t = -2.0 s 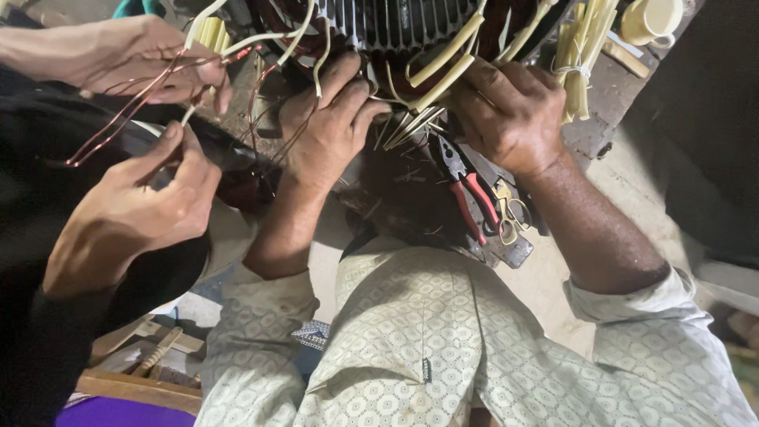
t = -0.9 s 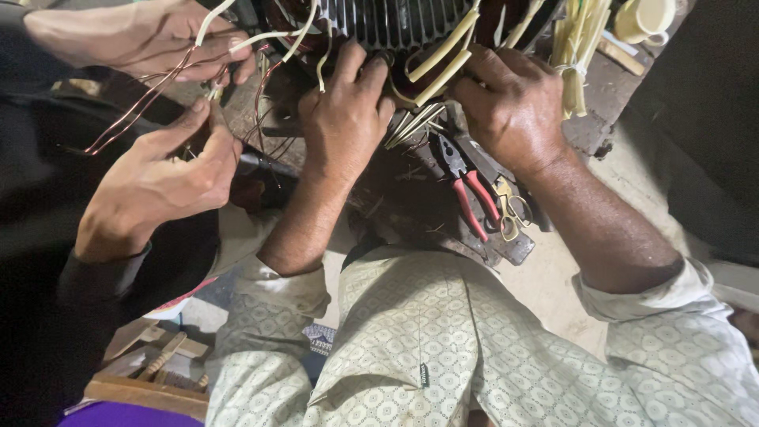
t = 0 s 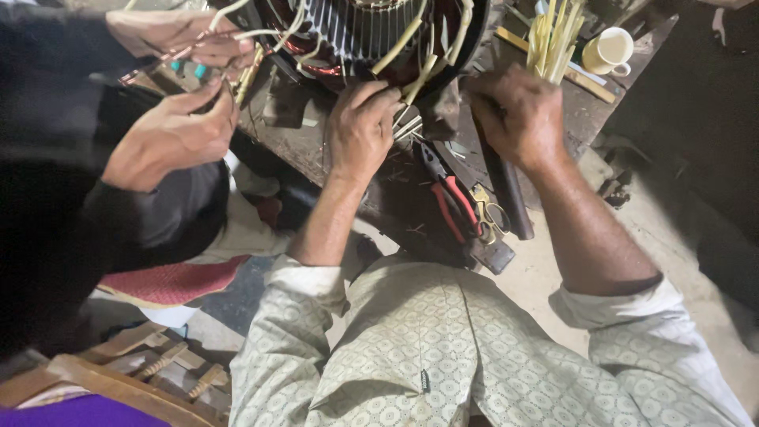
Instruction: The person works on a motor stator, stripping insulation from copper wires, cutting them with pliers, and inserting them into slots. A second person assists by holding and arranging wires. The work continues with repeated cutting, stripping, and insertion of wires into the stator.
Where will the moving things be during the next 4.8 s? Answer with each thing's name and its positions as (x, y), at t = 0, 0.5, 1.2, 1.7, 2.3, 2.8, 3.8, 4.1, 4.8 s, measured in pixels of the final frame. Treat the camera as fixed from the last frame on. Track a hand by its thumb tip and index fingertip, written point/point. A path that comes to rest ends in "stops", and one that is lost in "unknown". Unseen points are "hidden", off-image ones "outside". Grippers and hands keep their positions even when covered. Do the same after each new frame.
left hand: (394, 103)/(396, 91) (405, 88)/(400, 85) (439, 93)/(418, 99) (456, 92)/(435, 94) (450, 98)/(436, 95) (451, 101)/(437, 99) (401, 91)/(380, 83) (395, 88)/(388, 67) (440, 84)/(435, 76)
right hand: (474, 94)/(471, 87) (443, 72)/(444, 39) (462, 50)/(458, 21) (486, 50)/(494, 24) (471, 54)/(470, 30) (482, 49)/(470, 35) (467, 64)/(471, 42) (473, 76)/(476, 63) (463, 53)/(471, 38)

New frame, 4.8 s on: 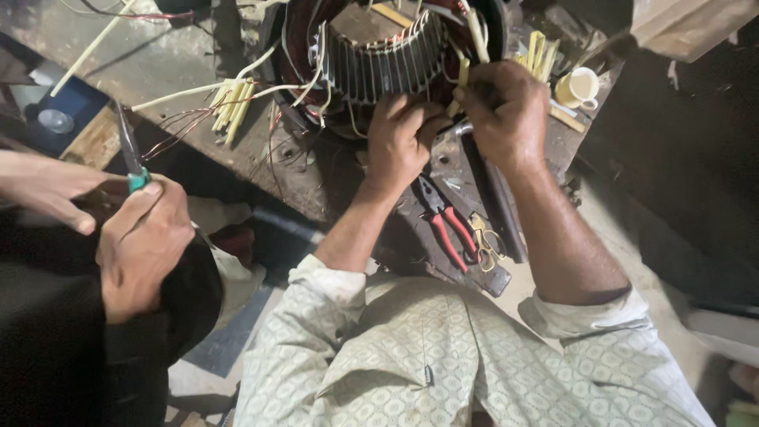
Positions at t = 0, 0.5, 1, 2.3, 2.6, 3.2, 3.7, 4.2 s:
left hand: (440, 119)/(437, 112) (425, 142)/(400, 94) (448, 134)/(407, 100) (459, 73)/(436, 63) (426, 125)/(407, 89) (417, 124)/(401, 91) (371, 150)/(359, 130) (383, 149)/(374, 128)
right hand: (462, 90)/(470, 78) (472, 89)/(499, 80) (464, 94)/(466, 72) (456, 94)/(513, 54) (438, 87)/(514, 34) (447, 80)/(509, 35) (485, 170)/(494, 160) (443, 182)/(447, 162)

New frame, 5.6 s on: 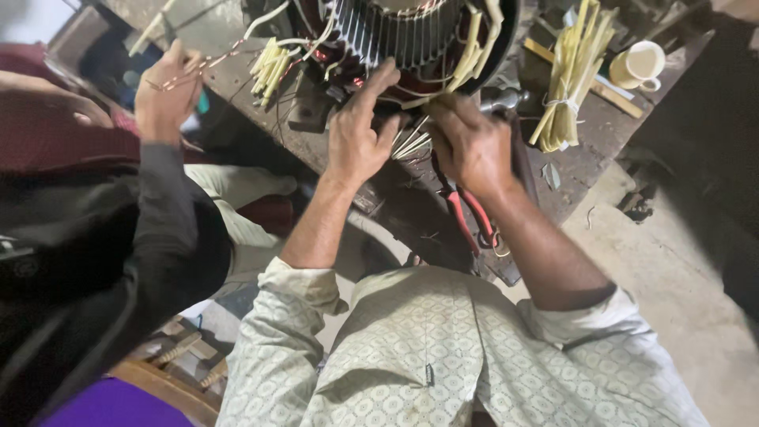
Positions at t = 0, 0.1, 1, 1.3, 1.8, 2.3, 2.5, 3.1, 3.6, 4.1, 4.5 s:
thin cream insulation sleeve: hidden hidden hidden hidden hidden hidden hidden (412, 32) (425, 32) (427, 33) (420, 34)
left hand: (399, 118)/(387, 63) (414, 116)/(403, 61) (445, 66)/(426, 26) (384, 45)/(411, 54) outside outside outside outside outside outside outside
right hand: (430, 127)/(431, 108) (446, 120)/(450, 108) (481, 61)/(491, 43) (493, 135)/(495, 139) outside (420, 6)/(429, 8) outside (406, 27)/(398, 36) (439, 177)/(436, 190) (426, 46)/(416, 40) (453, 204)/(434, 192)

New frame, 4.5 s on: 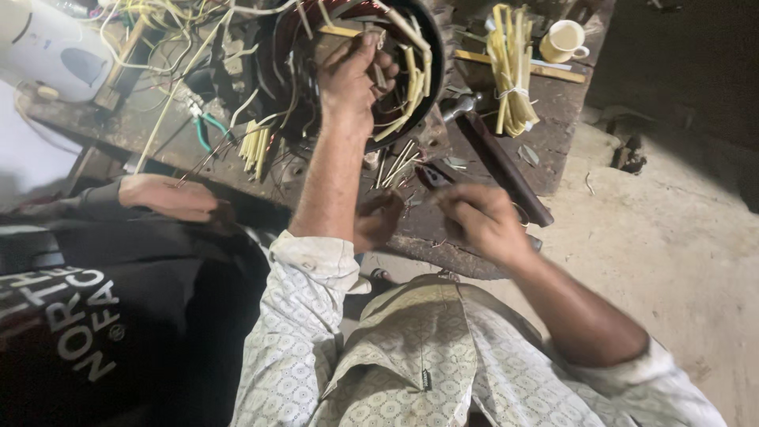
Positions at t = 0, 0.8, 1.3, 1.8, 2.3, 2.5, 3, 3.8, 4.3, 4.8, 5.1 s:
thin cream insulation sleeve: (379, 75) (373, 64) (368, 56) stops
thin cream insulation sleeve: hidden hidden hidden (310, 8) (315, 50) (346, 43) (342, 45) (347, 42) stops
left hand: (372, 38)/(378, 38) (380, 145)/(393, 138) (357, 190)/(371, 195) (360, 129)/(377, 137) (342, 89)/(349, 86) (349, 74)/(356, 72) (348, 86)/(359, 69) (337, 109)/(343, 100) (374, 143)/(384, 142) (332, 120)/(340, 105) (336, 83)/(349, 74)
right hand: (455, 203)/(435, 199) (455, 149)/(451, 155) (513, 143)/(502, 147) outside (361, 67)/(366, 55) (371, 102)/(368, 97) (405, 145)/(406, 137) (393, 135)/(381, 130) (362, 3)/(355, 46) (339, 100)/(339, 108) (371, 162)/(364, 162)

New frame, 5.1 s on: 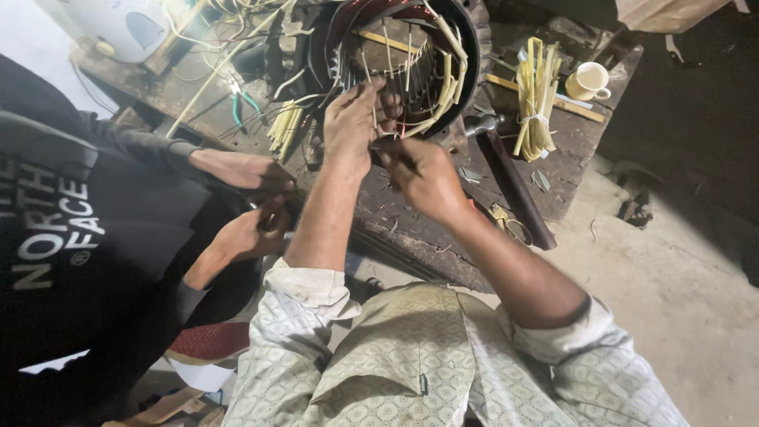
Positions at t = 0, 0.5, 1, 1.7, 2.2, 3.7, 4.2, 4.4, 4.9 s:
red-handled pliers: (471, 205) (471, 205) (471, 205) (464, 208) (499, 185) (429, 131) (429, 129) (427, 131) (424, 137)
thin cream insulation sleeve: (366, 69) (368, 58) (384, 68) stops
left hand: (372, 82)/(385, 77) (350, 54)/(362, 64) (375, 128)/(385, 120) (389, 124)/(396, 130) (404, 131)/(408, 124) (389, 140)/(394, 136) (399, 142)/(399, 140) stops
right hand: (391, 159)/(384, 158) (405, 162)/(403, 166) (445, 146)/(440, 156) (469, 235)/(470, 212) (509, 216)/(491, 198) (455, 156)/(443, 144) (444, 153)/(441, 136) (444, 155)/(437, 128) (440, 156)/(444, 137)

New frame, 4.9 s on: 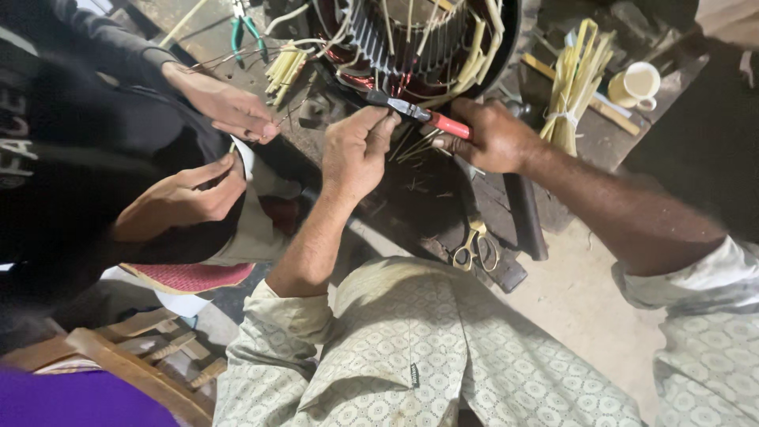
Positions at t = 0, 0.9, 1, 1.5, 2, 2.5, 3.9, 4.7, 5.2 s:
red-handled pliers: (427, 116) (424, 117) (431, 114) (471, 211) (501, 204) (433, 180) (429, 205) (436, 215) (436, 215)
left hand: (390, 119)/(395, 115) (392, 117)/(402, 125) (385, 113)/(392, 116) (420, 171)/(417, 166) (429, 180)/(440, 161) (347, 120)/(326, 91) (333, 74)/(328, 65) (356, 45)/(352, 52) (380, 123)/(345, 88)
right hand: (440, 142)/(450, 120) (428, 151)/(432, 123) (435, 147)/(433, 110) (476, 241)/(464, 223) (489, 236)/(483, 211) (442, 211)/(429, 203) (440, 228)/(436, 198) (370, 24)/(368, 56) (352, 23)/(358, 36)

